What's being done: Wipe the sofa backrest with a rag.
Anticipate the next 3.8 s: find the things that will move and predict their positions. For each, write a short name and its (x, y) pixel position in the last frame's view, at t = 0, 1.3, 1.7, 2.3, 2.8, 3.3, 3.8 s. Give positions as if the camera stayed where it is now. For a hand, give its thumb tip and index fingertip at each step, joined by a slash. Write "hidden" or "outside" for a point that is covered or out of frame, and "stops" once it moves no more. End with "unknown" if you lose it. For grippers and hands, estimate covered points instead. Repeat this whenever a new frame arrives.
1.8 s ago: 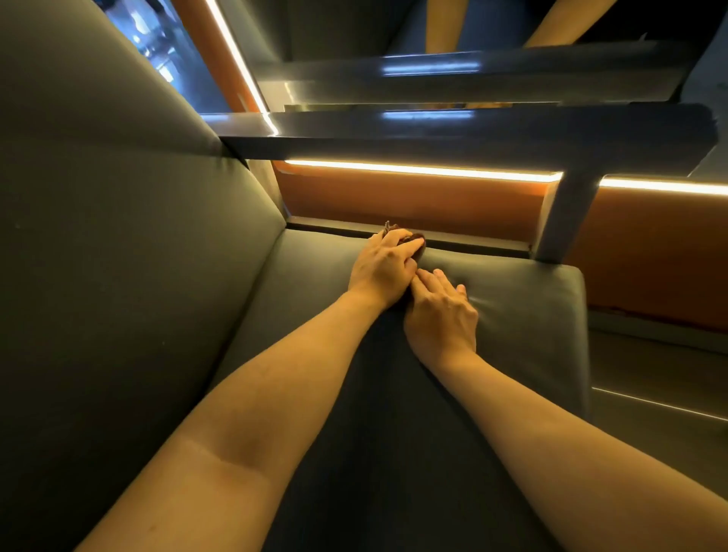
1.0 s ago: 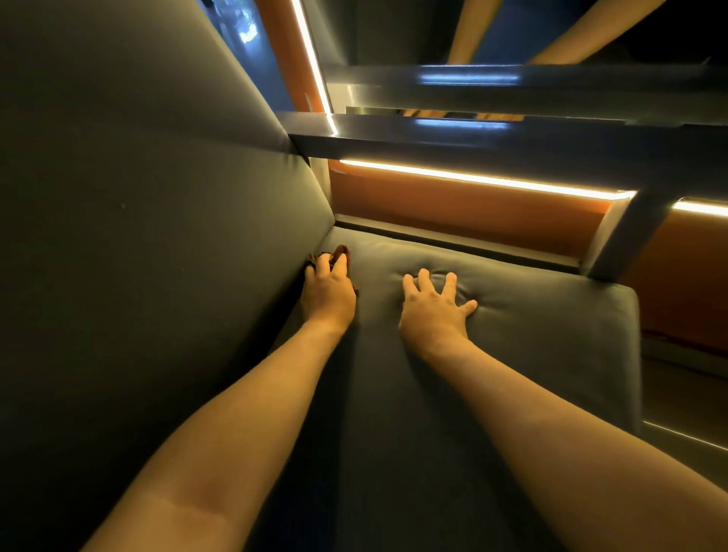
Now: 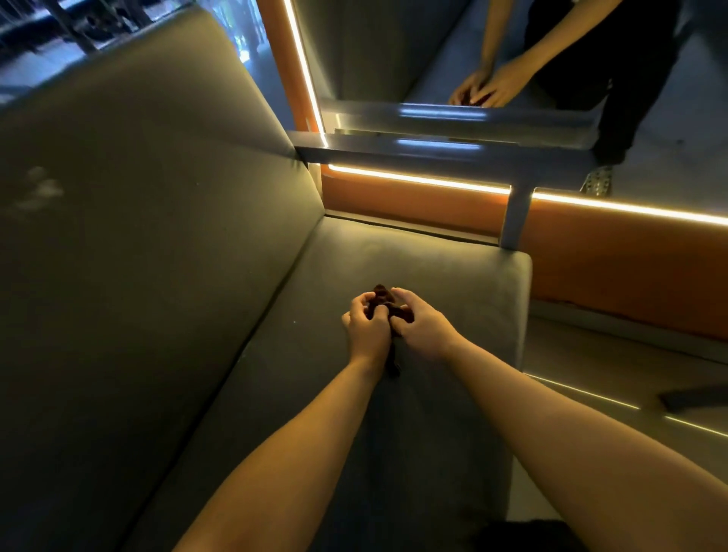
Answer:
dark brown rag: (387, 310) (332, 252) (268, 309) (274, 309) (230, 392) (278, 308) (280, 313)
left hand: (382, 308)/(379, 296) (314, 260)/(319, 250) (249, 337)/(253, 324) (271, 400)/(240, 385) (255, 401)/(234, 402) (276, 396)/(245, 391) (296, 330)/(270, 321)
right hand: (393, 318)/(392, 289) (319, 243)/(314, 217) (273, 303)/(256, 288) (282, 316)/(269, 305) (246, 398)/(219, 394) (291, 316)/(278, 308) (300, 316)/(274, 311)

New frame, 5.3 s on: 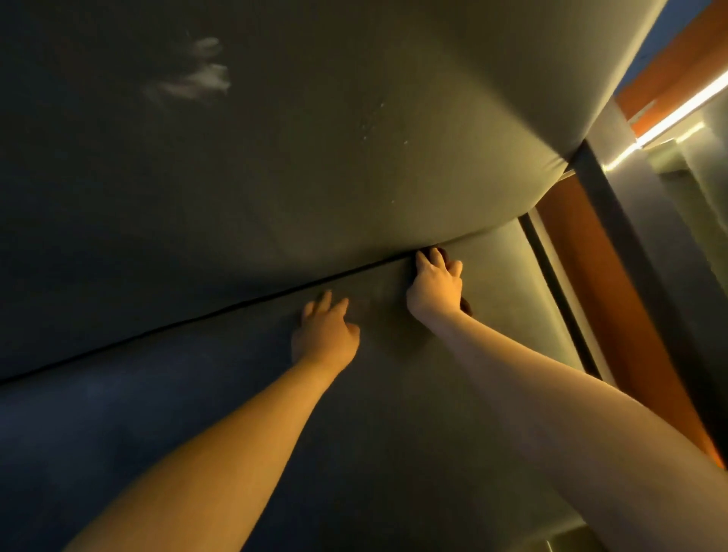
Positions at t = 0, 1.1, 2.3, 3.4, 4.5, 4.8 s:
dark brown rag: (438, 267) (40, 475) hidden hidden outside outside
left hand: (348, 322)/(346, 294) (16, 486)/(58, 431) unknown
right hand: (419, 281)/(420, 250) outside/(59, 382) unknown

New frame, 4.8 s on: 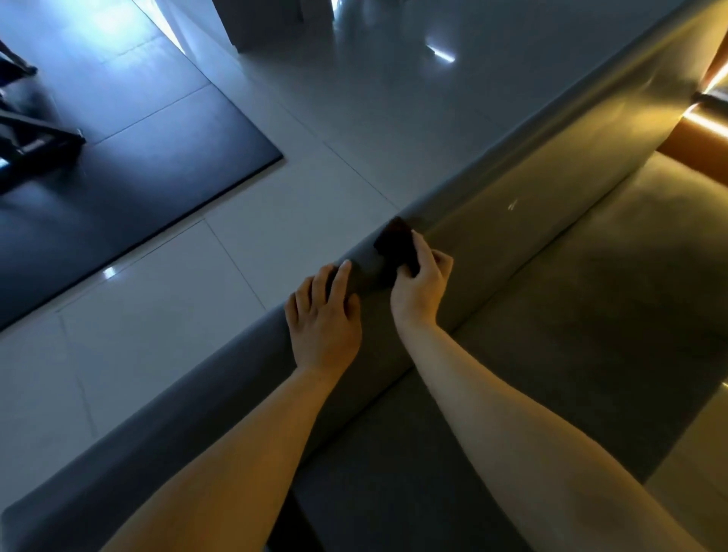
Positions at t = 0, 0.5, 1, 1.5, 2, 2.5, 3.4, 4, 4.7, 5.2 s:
dark brown rag: (395, 247) (441, 235) (523, 196) (535, 191) (486, 214) (442, 249) (432, 277) (428, 285) (439, 238) (598, 338)
left hand: (354, 300)/(341, 264) (433, 242)/(424, 207) (474, 209)/(475, 170) (473, 207)/(473, 170) (471, 201)/(473, 170) (423, 246)/(424, 210) (421, 253)/(422, 215) (419, 253)/(420, 216) (429, 266)/(423, 220) (606, 325)/(591, 306)
right hand: (400, 261)/(406, 235) (440, 241)/(445, 225) (523, 210)/(530, 190) (537, 190)/(543, 184) (491, 214)/(493, 206) (435, 259)/(438, 241) (432, 276)/(433, 266) (418, 284)/(418, 276) (441, 236)/(437, 224) (625, 314)/(609, 303)

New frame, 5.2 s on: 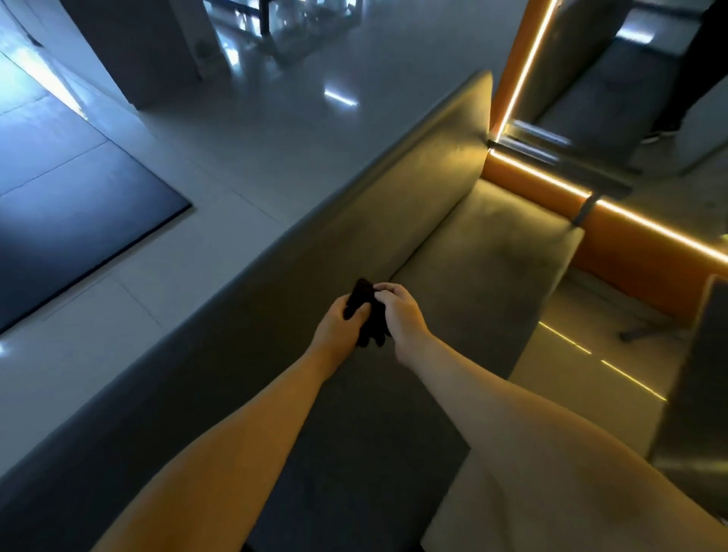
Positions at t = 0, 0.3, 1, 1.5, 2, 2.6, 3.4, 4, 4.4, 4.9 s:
dark brown rag: (367, 312) (410, 372) (576, 339) (650, 250) (582, 195) (532, 119) (495, 72) (497, 104) (492, 111) (489, 144)
left hand: (367, 303)/(365, 294) (407, 352)/(401, 341) (587, 310)/(547, 275) (665, 228)/(656, 214) (576, 180)/(564, 173) (531, 110)/(527, 103) (477, 101)/(475, 81) (473, 104)/(472, 83) (479, 126)/(484, 105) (475, 135)/(481, 112)
right hand: (379, 295)/(370, 290) (428, 347)/(424, 335) (590, 334)/(588, 287) (665, 218)/(659, 212) (594, 163)/(592, 153) (530, 114)/(536, 109) (491, 77)/(497, 68) (493, 104)/(497, 100) (489, 117)/(496, 107) (486, 150)/(493, 143)

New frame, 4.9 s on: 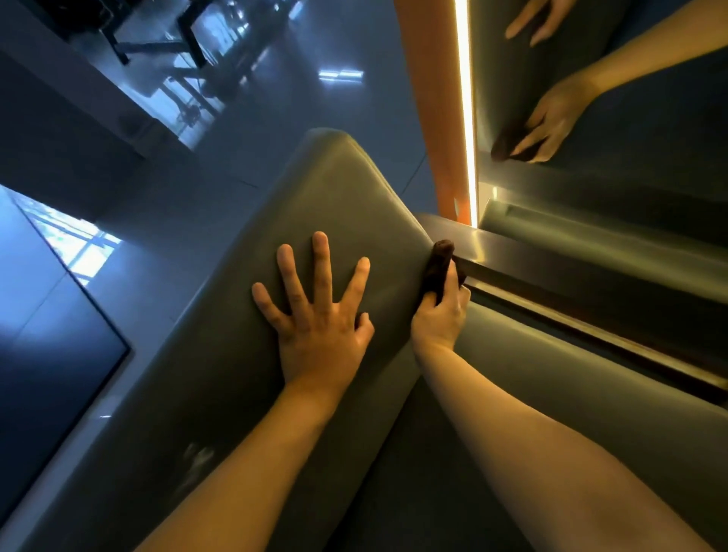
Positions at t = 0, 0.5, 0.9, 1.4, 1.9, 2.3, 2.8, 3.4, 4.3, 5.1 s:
dark brown rag: (439, 269) (305, 260) (310, 288) (267, 330) (323, 356) (274, 333) (387, 394) (429, 367) (341, 455) (172, 532)
left hand: (364, 314)/(358, 258) (277, 312)/(233, 253) (269, 330)/(229, 268) (244, 388)/(213, 333) (246, 387)/(209, 326) (276, 421)/(253, 371) (312, 449)/(301, 390) (371, 422)/(367, 374) (334, 531)/(319, 481) outside/(116, 524)
right hand: (433, 288)/(450, 259) (297, 281)/(308, 230) (313, 316)/(324, 269) (268, 361)/(281, 301) (319, 385)/(341, 339) (281, 363)/(294, 312) (377, 411)/(392, 372) (420, 383)/(432, 355) (329, 493)/(325, 458) (167, 548)/(174, 513)

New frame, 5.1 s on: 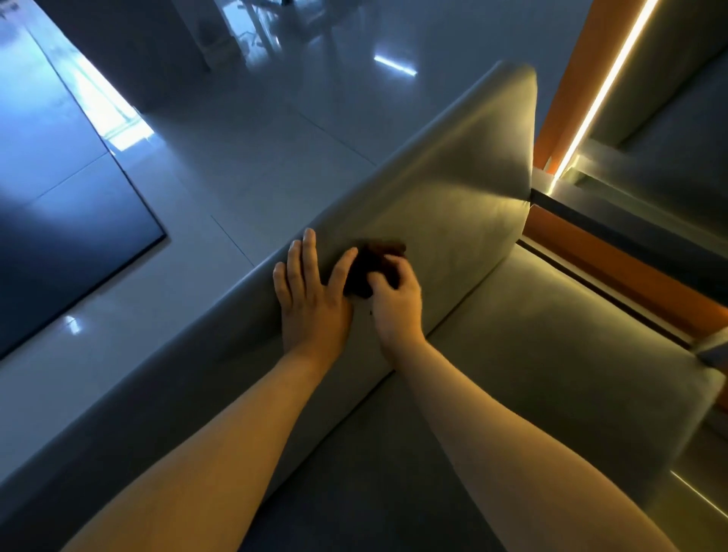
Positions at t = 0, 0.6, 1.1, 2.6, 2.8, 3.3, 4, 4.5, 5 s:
dark brown rag: (372, 267) (367, 284) (338, 208) (398, 292) (396, 279) (416, 333) (370, 422) (302, 399) (322, 358)
left hand: (339, 292)/(345, 248) (333, 292)/(323, 236) (335, 286)/(314, 238) (343, 294)/(348, 245) (344, 315)/(348, 265) (358, 352)/(364, 305) (371, 431)/(368, 419) (300, 406)/(283, 403) (328, 360)/(318, 348)
right hand: (370, 274)/(373, 259) (364, 285)/(365, 277) (330, 224)/(338, 209) (385, 294)/(400, 278) (392, 278)/(403, 256) (400, 334)/(412, 330) (372, 418)/(365, 424) (341, 381)/(332, 386) (341, 345)/(338, 353)

